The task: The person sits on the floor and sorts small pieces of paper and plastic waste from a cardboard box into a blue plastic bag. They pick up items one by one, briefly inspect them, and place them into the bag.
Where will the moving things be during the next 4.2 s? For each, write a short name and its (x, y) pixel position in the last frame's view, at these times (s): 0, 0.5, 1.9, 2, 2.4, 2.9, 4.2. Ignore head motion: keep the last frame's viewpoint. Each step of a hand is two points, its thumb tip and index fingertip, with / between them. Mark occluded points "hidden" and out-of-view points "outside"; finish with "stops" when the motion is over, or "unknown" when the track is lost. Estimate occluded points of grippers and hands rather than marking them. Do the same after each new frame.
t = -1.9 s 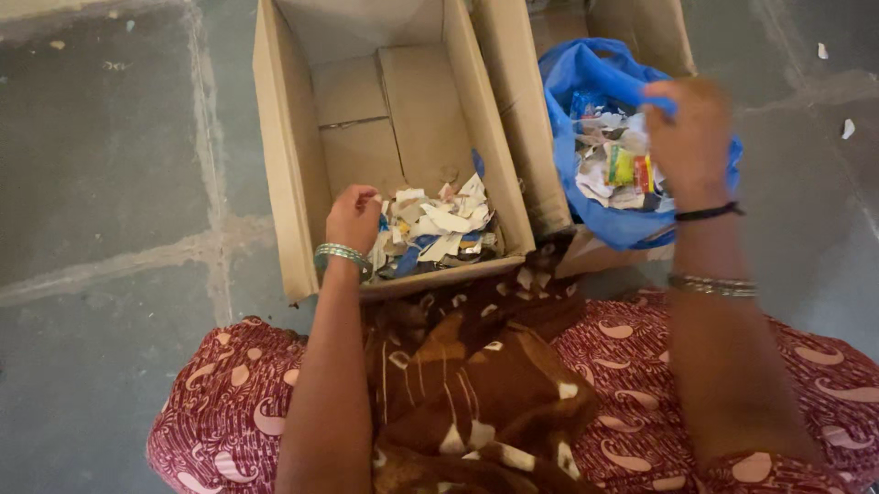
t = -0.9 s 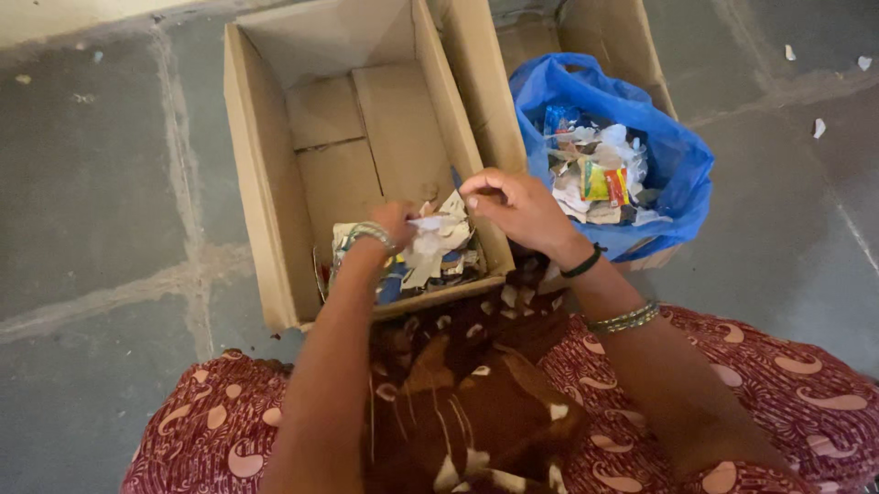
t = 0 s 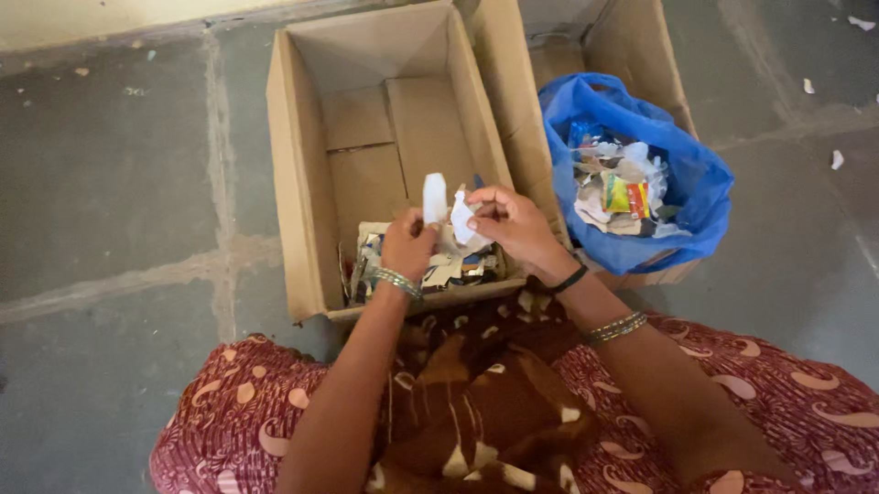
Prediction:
long white paper strip: (434, 198) (446, 203) (415, 195) (416, 194) (402, 187) (400, 189) (419, 194)
small crumpled white paper: (464, 220) (460, 232) (435, 217) (436, 214) (424, 207) (426, 209) (443, 219)
translucent off-white scrap: (450, 243) (467, 256) (450, 237) (452, 234) (451, 223) (455, 220) (484, 202)
left hand: (433, 229)/(434, 223) (455, 228)/(457, 229) (427, 218)/(433, 212) (426, 217)/(433, 209) (416, 208)/(425, 201) (419, 210)/(426, 204) (433, 218)/(443, 211)
right hand: (474, 224)/(471, 204) (463, 228)/(464, 217) (591, 223)/(605, 185) (590, 230)/(603, 194) (567, 173)/(577, 166) (465, 226)/(470, 231) (502, 204)/(491, 191)

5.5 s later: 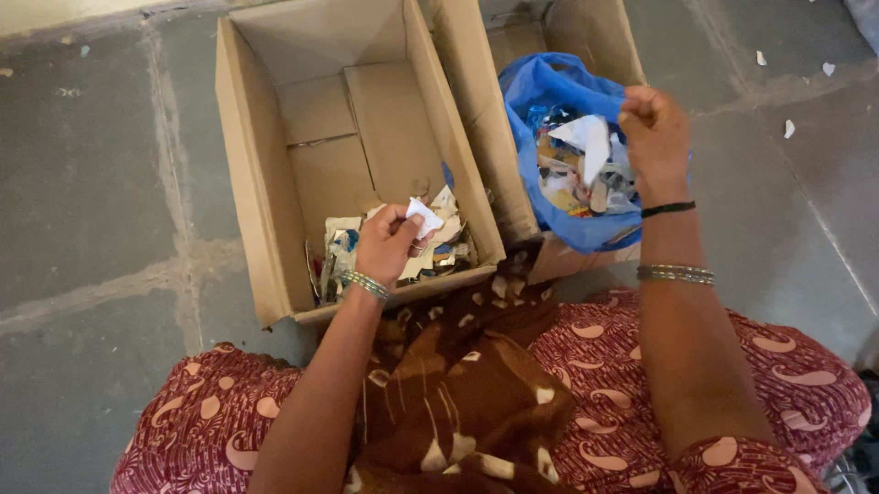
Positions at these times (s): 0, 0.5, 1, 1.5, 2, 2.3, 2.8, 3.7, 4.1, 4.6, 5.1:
small crumpled white paper: (423, 218) (443, 220) (573, 142) (560, 179) stops
bunch of white paper scraps: hidden hidden hidden hidden hidden hidden (389, 181) (388, 200) (387, 201) (393, 206) (399, 210)
yellow and white printed wrapper: hidden hidden hidden hidden hidden hidden (410, 206) (417, 207) (420, 206) (428, 204) (544, 126)
left hand: (419, 216)/(423, 218) (435, 224)/(436, 226) (380, 207)/(379, 203) (397, 227)/(410, 202) (398, 240)/(402, 216) (391, 253)/(392, 229) (390, 205)/(380, 189) (397, 215)/(388, 202) (400, 213)/(396, 201) stops
right hand: (619, 112)/(623, 88) (442, 205)/(432, 187) (549, 158)/(546, 139) (420, 298)/(436, 281) (415, 305)/(432, 279) (416, 301)/(432, 280) (415, 300)/(430, 282) (437, 215)/(444, 208) (447, 208)/(445, 202) (460, 197)/(448, 192) (594, 124)/(588, 115)

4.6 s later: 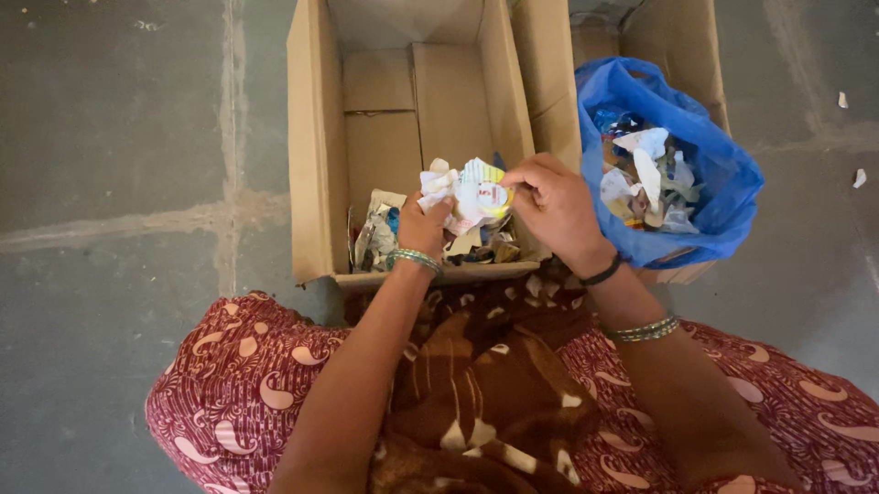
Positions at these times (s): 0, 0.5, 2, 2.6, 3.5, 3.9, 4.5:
bunch of white paper scraps: (441, 188) (447, 193) (438, 184) (450, 187) (442, 181) (454, 182) (461, 184)
yellow and white printed wrapper: (483, 189) (620, 126) (653, 166) stops
wide creased white paper piece: hidden (473, 188) (469, 181) (483, 188) (585, 187) (633, 186) (633, 186)
narrow white paper scrap: hidden hidden hidden hidden (444, 154) (456, 157) (464, 156)
left hand: (449, 198)/(446, 188) (445, 199)/(443, 187) (438, 191)/(438, 174) (451, 196)/(454, 180) (441, 191)/(437, 184) (452, 197)/(448, 184) (471, 201)/(469, 187)
right hand: (518, 187)/(508, 181) (667, 132)/(663, 122) (675, 140)/(679, 119) (490, 195)/(488, 182) (585, 154)/(589, 136) (470, 208)/(474, 179) (478, 198)/(487, 167)

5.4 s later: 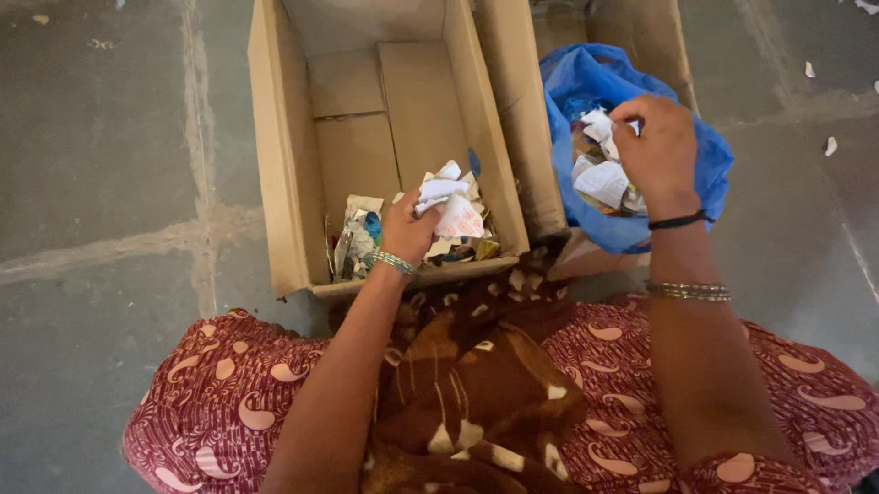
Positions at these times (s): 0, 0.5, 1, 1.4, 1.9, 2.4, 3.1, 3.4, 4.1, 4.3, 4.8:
bunch of white paper scraps: (441, 195) (452, 201) (436, 193) (434, 193) (441, 208) (427, 199) stops
small torn white scrap: (600, 129) (620, 148) hidden hidden hidden hidden hidden hidden hidden hidden hidden
narrow white paper scrap: (448, 172) (473, 174) (632, 112) (662, 146) stops
rectangular white paper piece: hidden (459, 196) (436, 181) (435, 180) (470, 168) (465, 175) (533, 113) (638, 123) hidden hidden hidden
rounded off-white paper scrap: hidden hidden hidden hidden hidden hidden (442, 176) (437, 177) (509, 153) (596, 122) (625, 146)
white paper with pink print: (460, 218) (469, 228) (458, 213) (461, 211) (468, 223) (454, 209) (452, 207) (445, 210) (456, 204) (446, 200) (449, 191)
left hand: (441, 207)/(441, 199) (454, 212)/(455, 203) (438, 206)/(438, 196) (440, 203)/(441, 185) (448, 211)/(451, 197) (435, 200)/(441, 184) (435, 197)/(435, 192) (428, 197)/(423, 195) (441, 201)/(440, 192) (432, 195)/(422, 175) (435, 194)/(435, 179)
right hand: (617, 120)/(615, 116) (492, 167)/(488, 157) (659, 102)/(657, 87) (518, 160)/(514, 151) (493, 164)/(489, 162) (489, 170)/(484, 168) (556, 123)/(556, 116) (675, 106)/(675, 95) (521, 149)/(514, 125) (614, 117)/(608, 91) (469, 193)/(468, 167)

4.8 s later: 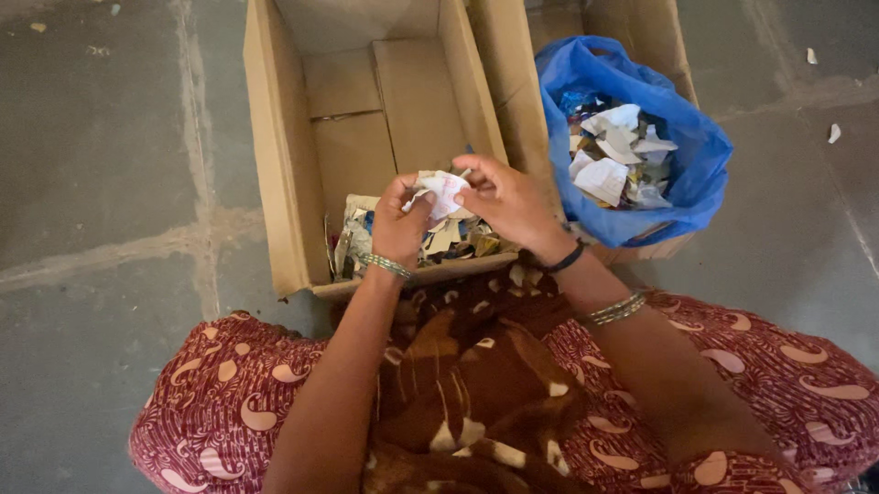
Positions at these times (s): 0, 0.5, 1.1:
white paper with pink print: (444, 192) (458, 189) (462, 171)
right hand: (463, 194)/(462, 168) (476, 181)/(474, 163) (480, 171)/(480, 153)

